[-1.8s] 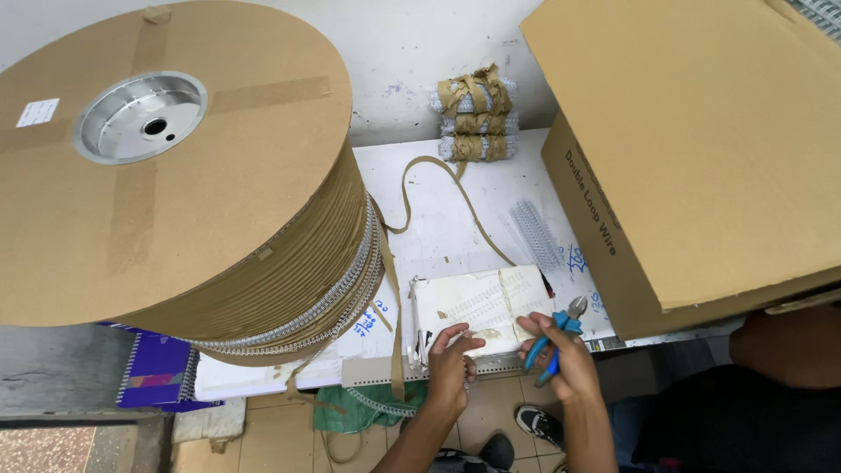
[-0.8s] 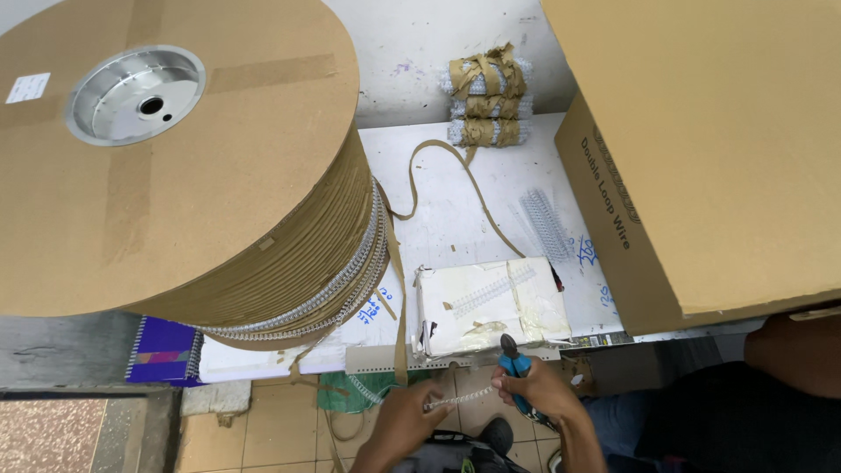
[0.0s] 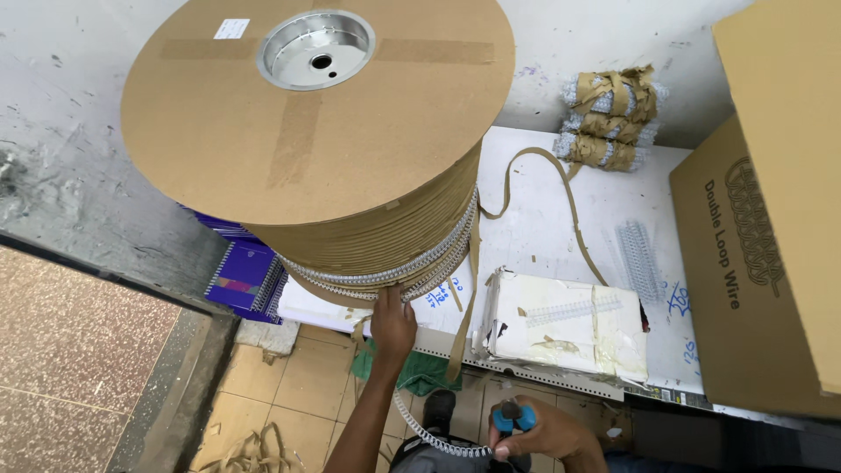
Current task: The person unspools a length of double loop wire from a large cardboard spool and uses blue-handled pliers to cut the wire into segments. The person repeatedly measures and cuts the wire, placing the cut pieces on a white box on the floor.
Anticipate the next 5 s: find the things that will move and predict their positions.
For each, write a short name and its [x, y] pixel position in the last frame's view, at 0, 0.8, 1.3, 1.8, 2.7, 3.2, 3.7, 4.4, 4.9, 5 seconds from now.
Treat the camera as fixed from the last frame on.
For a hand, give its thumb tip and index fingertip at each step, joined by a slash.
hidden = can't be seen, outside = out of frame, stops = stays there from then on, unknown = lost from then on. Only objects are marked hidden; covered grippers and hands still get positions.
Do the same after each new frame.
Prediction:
blue-handled pliers: [513, 417] [471, 396] [459, 390] [419, 321] [466, 317] [432, 334] [439, 334] [447, 345] [514, 334] [522, 332]
long strand of white double loop wire: [423, 434] [404, 421] [418, 387] [391, 321] [397, 330] [363, 332] [366, 324] [517, 348] [522, 367] [511, 379]
left hand: [405, 303]/[402, 286] [400, 336]/[404, 321] [389, 332]/[396, 326] [390, 330]/[387, 322] [399, 341]/[399, 347] [398, 340]/[401, 340] [380, 317]/[388, 316] [579, 463]/[568, 457] [542, 440]/[529, 460] [516, 416]/[507, 439]
right hand: [497, 444]/[492, 442] [458, 417]/[461, 415] [457, 400]/[456, 396] [402, 325]/[391, 315] [448, 322]/[430, 308] [411, 342]/[402, 336] [419, 340]/[408, 336] [426, 347]/[418, 347] [519, 322]/[481, 322] [508, 327]/[489, 317]

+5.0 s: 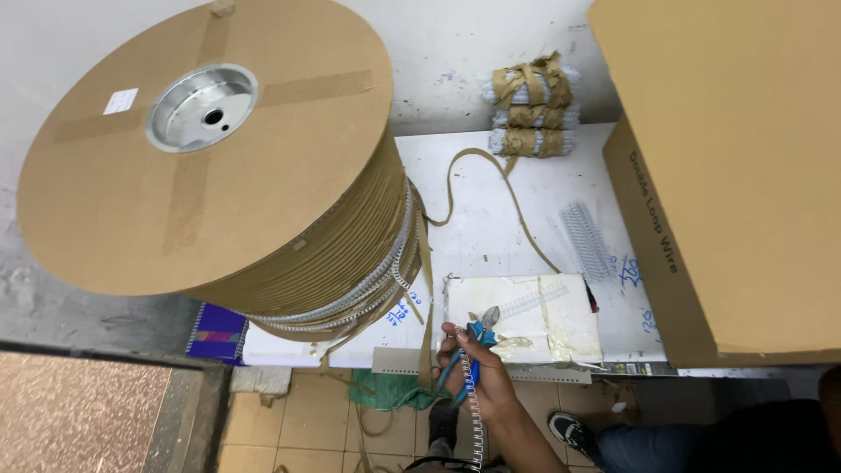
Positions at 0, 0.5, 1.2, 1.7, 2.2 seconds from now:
blue-handled pliers: [477, 338] [458, 355] [458, 361] [480, 357] [488, 357]
long strand of white double loop wire: [469, 388] [443, 378] [394, 287] stops
left hand: [472, 427]/[469, 450] [393, 307]/[386, 275] [386, 291]/[393, 290] [396, 286]/[394, 282] [397, 294]/[391, 279]
right hand: [463, 335]/[444, 328] [450, 342]/[432, 361] [431, 365]/[433, 358] [452, 354]/[451, 353] [464, 353]/[459, 345]

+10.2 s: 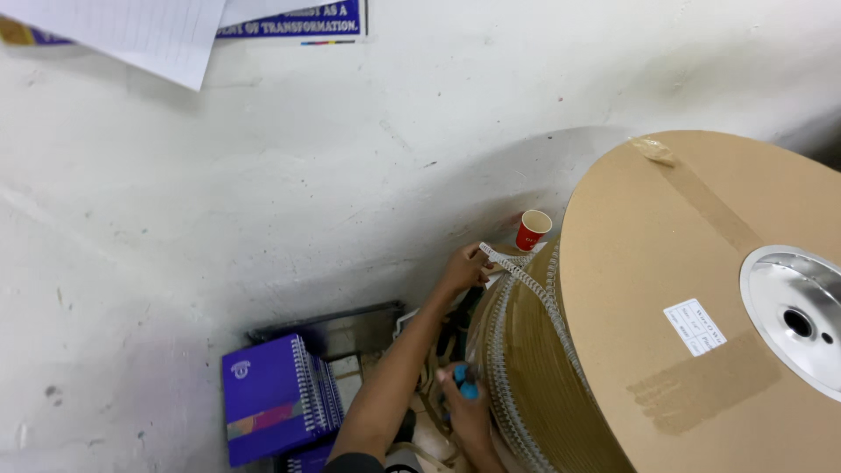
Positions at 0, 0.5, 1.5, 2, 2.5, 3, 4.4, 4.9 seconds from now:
blue-handled pliers: [465, 382] [490, 288] [491, 277] [491, 278] [490, 277] [488, 279] [489, 275] [489, 282]
long strand of white double loop wire: [506, 264] [503, 261] [499, 262] [497, 264] [492, 262] [489, 266] stops
left hand: [487, 249]/[495, 255] [491, 252]/[501, 255] [483, 251]/[493, 253] [484, 257]/[492, 259] [487, 260]/[492, 262] [482, 264]/[483, 268] [476, 248]/[482, 247] [479, 260]/[480, 261]
right hand: [442, 370]/[447, 384] [481, 272]/[482, 271] [478, 260]/[480, 264] [476, 259]/[479, 264] [470, 256]/[477, 263] [471, 257]/[478, 261] [468, 254]/[478, 259] [473, 259]/[481, 265]

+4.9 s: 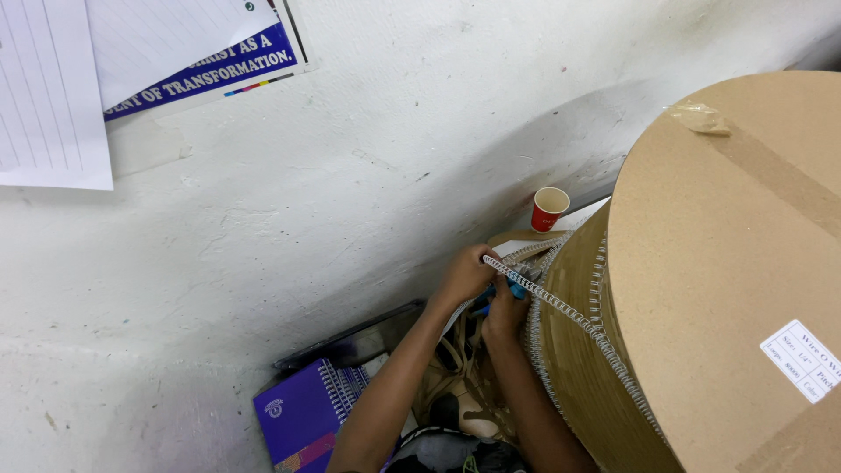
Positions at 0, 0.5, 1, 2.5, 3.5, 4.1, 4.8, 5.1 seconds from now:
long strand of white double loop wire: [507, 272] [506, 275] [503, 271] [510, 265] [510, 269] [508, 271] [509, 299] [507, 298]
left hand: [499, 266]/[500, 264] [503, 261]/[506, 267] [505, 259]/[507, 263] [502, 274]/[508, 259] [503, 269]/[505, 263] [502, 270]/[504, 260] [496, 264]/[510, 248] [503, 266]/[509, 258]

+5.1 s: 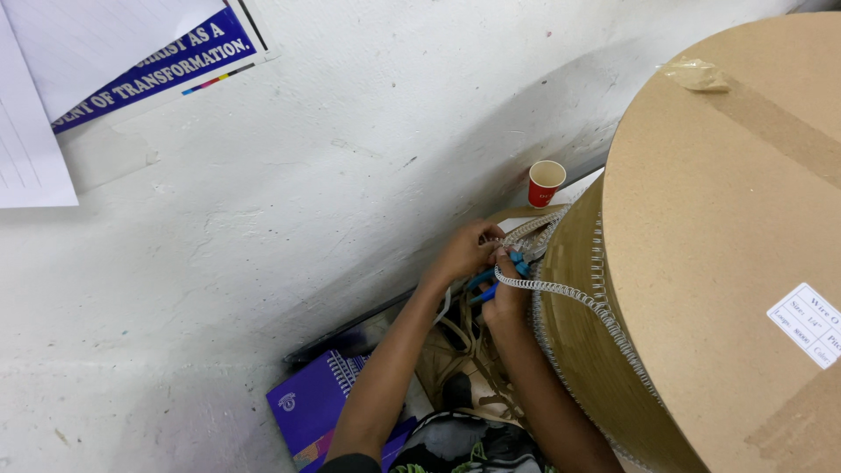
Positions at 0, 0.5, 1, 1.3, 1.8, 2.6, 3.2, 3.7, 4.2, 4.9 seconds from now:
long strand of white double loop wire: [507, 279] [507, 279] [508, 279] [507, 280] [506, 282] [504, 280] [504, 277] [508, 270] [506, 284] [517, 258]
left hand: [500, 247]/[507, 238] [494, 242]/[505, 236] [495, 241]/[503, 235] [495, 242]/[502, 234] [499, 250]/[504, 240] [500, 242]/[508, 243] [496, 229]/[497, 243] [508, 237]/[513, 222] [515, 218]/[509, 207] [514, 214]/[523, 206]

